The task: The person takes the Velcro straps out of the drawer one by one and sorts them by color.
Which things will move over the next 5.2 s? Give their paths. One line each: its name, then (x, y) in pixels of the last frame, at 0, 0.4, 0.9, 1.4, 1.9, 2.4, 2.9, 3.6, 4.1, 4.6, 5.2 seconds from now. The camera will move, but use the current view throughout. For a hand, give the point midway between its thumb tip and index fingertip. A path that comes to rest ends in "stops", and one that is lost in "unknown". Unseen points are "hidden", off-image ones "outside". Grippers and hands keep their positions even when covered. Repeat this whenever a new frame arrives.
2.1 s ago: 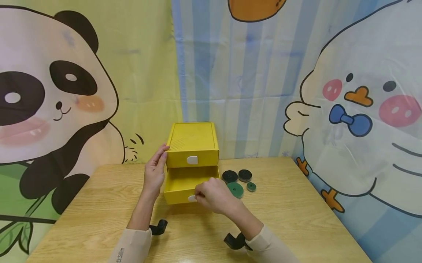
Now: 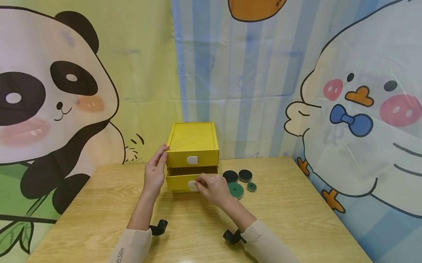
right hand: (194, 185) (193, 182) (193, 178) (193, 175) (193, 174) (195, 179) (194, 187) (195, 189) (195, 191) (196, 196) (197, 204)

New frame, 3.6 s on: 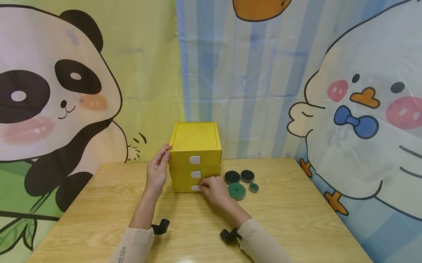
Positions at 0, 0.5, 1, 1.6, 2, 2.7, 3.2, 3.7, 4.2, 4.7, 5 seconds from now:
yellow drawer with white tab: (194, 187) (194, 188) (194, 191) (194, 195) (194, 198) stops
right hand: (197, 189) (197, 190) (198, 196) (199, 204) (197, 211) (198, 213) (192, 187) (200, 196) (204, 200) stops

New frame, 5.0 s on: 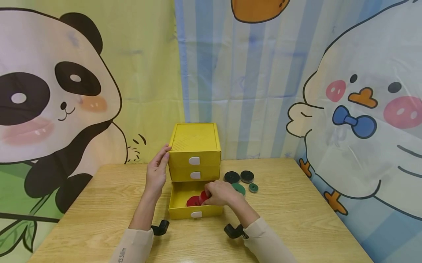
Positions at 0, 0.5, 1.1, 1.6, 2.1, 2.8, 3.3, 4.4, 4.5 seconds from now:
red Velcro strap roll: (208, 197) (207, 194) (207, 192) (212, 188) (227, 186) (249, 194) (260, 200) stops
right hand: (204, 203) (203, 199) (204, 196) (209, 192) (223, 190) (246, 199) (254, 205) (253, 202) (253, 201)

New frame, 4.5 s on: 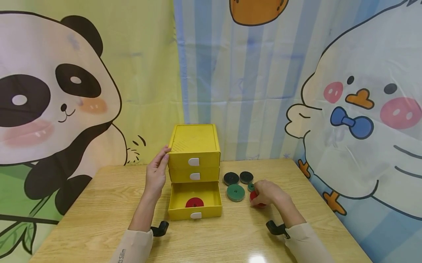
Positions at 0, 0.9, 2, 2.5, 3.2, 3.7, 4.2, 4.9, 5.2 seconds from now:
right hand: (253, 202) (231, 184) (209, 199) (204, 201) (199, 205) (198, 206) (198, 205) (194, 202) (193, 201)

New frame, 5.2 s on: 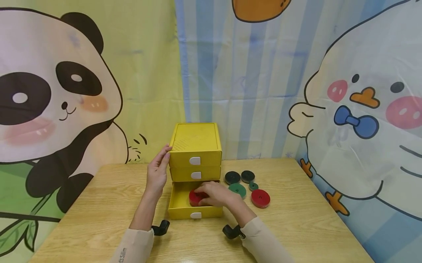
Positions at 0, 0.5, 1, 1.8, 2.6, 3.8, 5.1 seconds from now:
red Velcro strap roll: (198, 197) (200, 195) (206, 192) (227, 187) (242, 195) (242, 207) (242, 205)
right hand: (194, 200) (197, 199) (205, 196) (225, 190) (239, 196) (241, 211) (203, 212)

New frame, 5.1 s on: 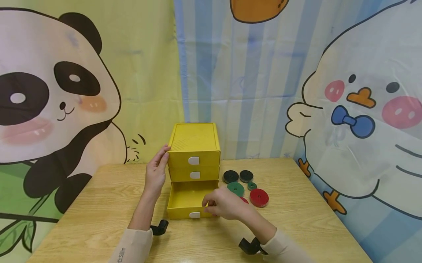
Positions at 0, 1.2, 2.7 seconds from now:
yellow drawer with white tab: (194, 201) (194, 198) (193, 188)
right hand: (201, 212) (196, 210) (195, 189)

